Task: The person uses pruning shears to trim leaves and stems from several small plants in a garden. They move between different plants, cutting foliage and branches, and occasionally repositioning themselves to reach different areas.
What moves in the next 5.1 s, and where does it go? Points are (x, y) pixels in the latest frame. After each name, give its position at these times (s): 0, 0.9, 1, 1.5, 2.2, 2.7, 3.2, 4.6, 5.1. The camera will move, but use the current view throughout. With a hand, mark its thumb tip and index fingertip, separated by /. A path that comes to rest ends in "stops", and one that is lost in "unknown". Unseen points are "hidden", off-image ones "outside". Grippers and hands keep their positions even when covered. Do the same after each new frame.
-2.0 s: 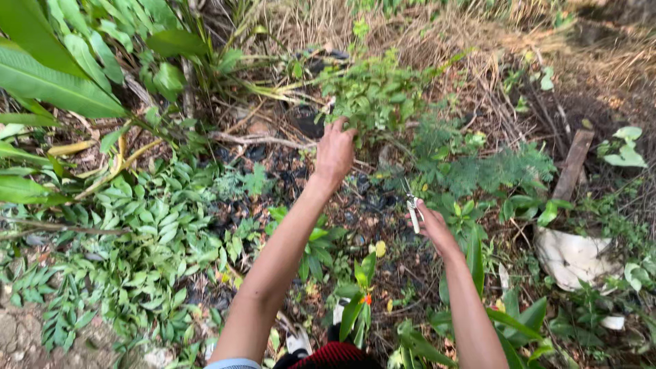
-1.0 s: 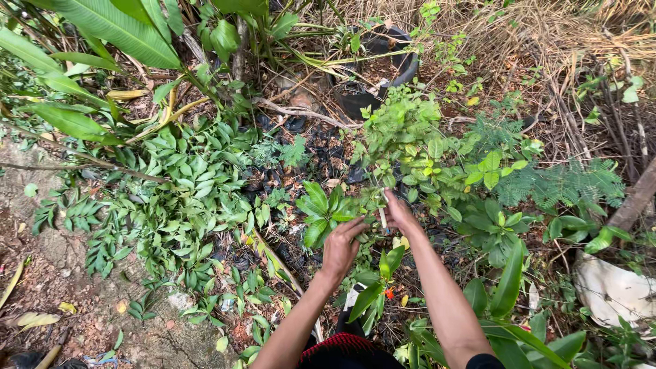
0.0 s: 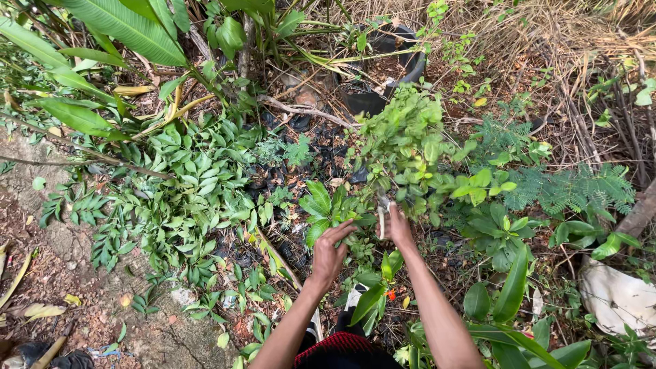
white-handled pruning shears: (382, 210) (377, 222) (373, 218) (400, 241) (489, 315) (489, 361) (462, 258) (472, 292) (482, 278)
slender shrub with small light-green leaves: (408, 144) (404, 146) (403, 142) (454, 104) (454, 104) (463, 145) (412, 161) (474, 93) (474, 93)
left hand: (341, 239)/(355, 229) (340, 242)/(352, 232) (339, 243)/(353, 233) (331, 254)/(341, 232) (501, 169)/(493, 124) (452, 184)/(462, 172) (388, 220)/(382, 211) (337, 261)/(338, 248) (366, 246)/(365, 230)
right hand: (393, 204)/(379, 220) (387, 215)/(373, 226) (384, 209)/(373, 219) (414, 240)/(397, 251) (503, 317)/(476, 322) (506, 353)/(477, 358) (475, 254)/(455, 263) (485, 289)/(461, 293) (504, 281)/(460, 273)

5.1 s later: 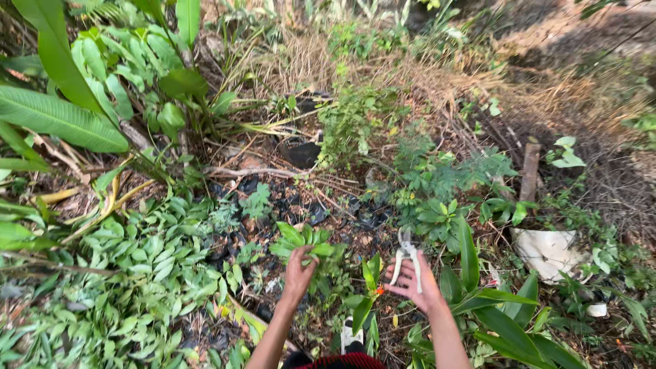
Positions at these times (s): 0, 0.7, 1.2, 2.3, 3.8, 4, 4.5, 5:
white-handled pruning shears: (407, 256) (434, 279) (436, 238) (539, 0) outside outside outside outside
left hand: (316, 261)/(313, 249) (337, 246)/(337, 233) (381, 241)/(385, 232) (433, 9)/outside outside outside outside outside
right hand: (420, 251)/(392, 261) (449, 276)/(427, 280) (452, 241)/(420, 239) outside/(520, 27) outside outside outside outside

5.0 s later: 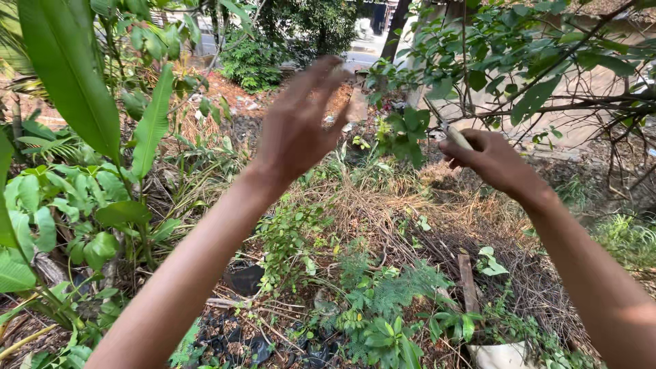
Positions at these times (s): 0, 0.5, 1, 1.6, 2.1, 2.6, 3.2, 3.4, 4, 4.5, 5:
white-handled pruning shears: (449, 131) (369, 57) (292, 34) (308, 47) outside outside (352, 12) outside outside outside outside
left hand: (346, 108)/(342, 80) (175, 43)/(158, 32) (225, 81)/(214, 69) (231, 63)/(218, 51) (248, 45)/(228, 27) (251, 60)/(234, 52) (256, 59)/(232, 52) (264, 63)/(241, 52) (271, 94)/(261, 84) (264, 103)/(255, 93) (269, 113)/(259, 105)
right hand: (443, 146)/(450, 157) (359, 70)/(376, 79) (274, 30)/(299, 63) (298, 58)/(326, 86) outside/(342, 27) outside/(338, 19) outside/(358, 31) outside outside outside outside

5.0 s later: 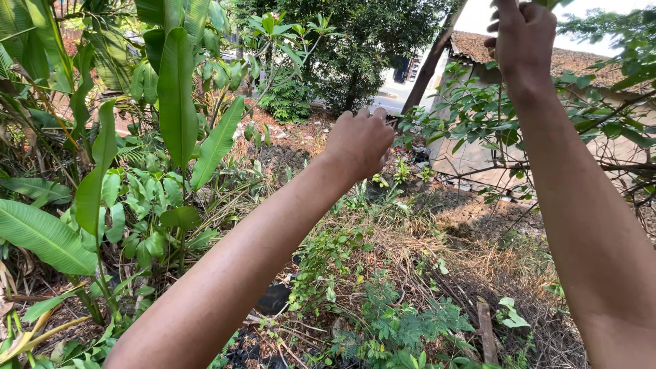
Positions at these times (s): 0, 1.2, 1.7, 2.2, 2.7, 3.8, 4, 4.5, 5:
white-handled pruning shears: (502, 8) (488, 40) (479, 31) (511, 157) (604, 257) (528, 186) (522, 171) (520, 157) (483, 242)
left hand: (381, 156)/(371, 148) (382, 127)/(377, 115) (385, 138)/(374, 124) (385, 182)/(377, 165) (444, 242)/(431, 224) (460, 233)/(458, 191) (454, 245)/(450, 205) (433, 247)/(417, 217) (408, 256)/(386, 234)
right hand: outside/(493, 22) (488, 1)/(485, 25) (477, 9)/(472, 38) (493, 165)/(507, 154) (593, 271)/(616, 278) (547, 167)/(517, 193) (542, 152)/(510, 177) (545, 139)/(506, 161) (489, 239)/(489, 262)

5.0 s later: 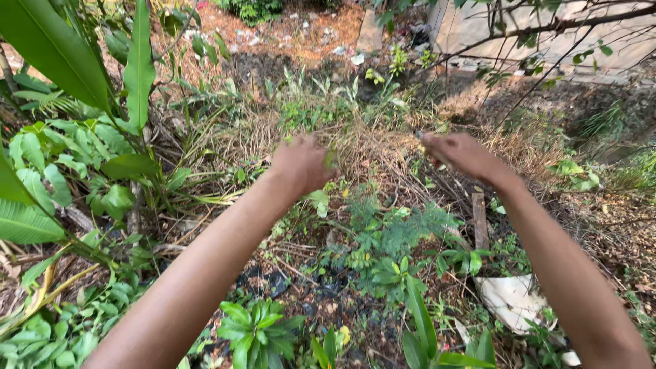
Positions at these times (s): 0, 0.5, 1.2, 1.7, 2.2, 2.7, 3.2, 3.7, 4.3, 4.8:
white-handled pruning shears: (426, 141) (417, 293) outside outside outside outside outside outside outside outside
left hand: (339, 171)/(322, 151) (233, 288)/(237, 274) outside outside outside outside outside outside outside outside
right hand: (429, 138)/(435, 161) (428, 285)/(405, 292) outside outside outside outside outside outside outside outside

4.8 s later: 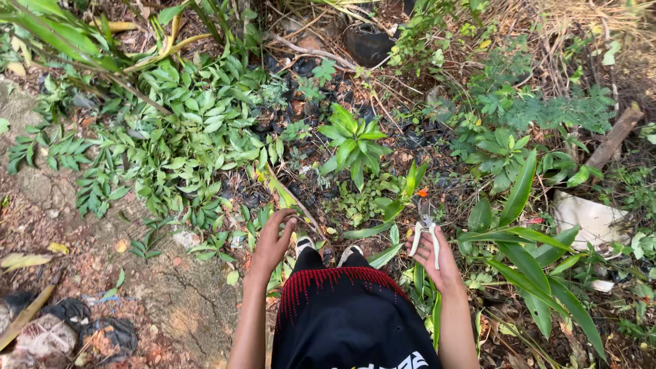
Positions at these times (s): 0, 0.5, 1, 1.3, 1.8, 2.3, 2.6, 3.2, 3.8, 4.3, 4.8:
white-handled pruning shears: (425, 232) (412, 234) (405, 235) (397, 236) (389, 239) (368, 248) (362, 287) (302, 226) (267, 216) (270, 195) (286, 178)
left hand: (294, 220)/(293, 209) (294, 217)/(294, 209) (277, 217)/(285, 205) (252, 230)/(273, 226) (248, 228)/(261, 222) (258, 212)/(263, 204) (221, 209)/(228, 201) (157, 168)/(166, 164) (150, 133)/(160, 131) (162, 130)/(171, 129) (166, 129)/(175, 129)
right hand: (438, 228)/(414, 231) (424, 231)/(401, 236) (418, 229)/(394, 234) (408, 231)/(387, 234) (401, 234)/(377, 242) (378, 249)/(357, 250) (372, 280)/(354, 281) (308, 224)/(298, 225) (272, 215)/(261, 217) (274, 194)/(266, 197) (291, 176)/(279, 178)

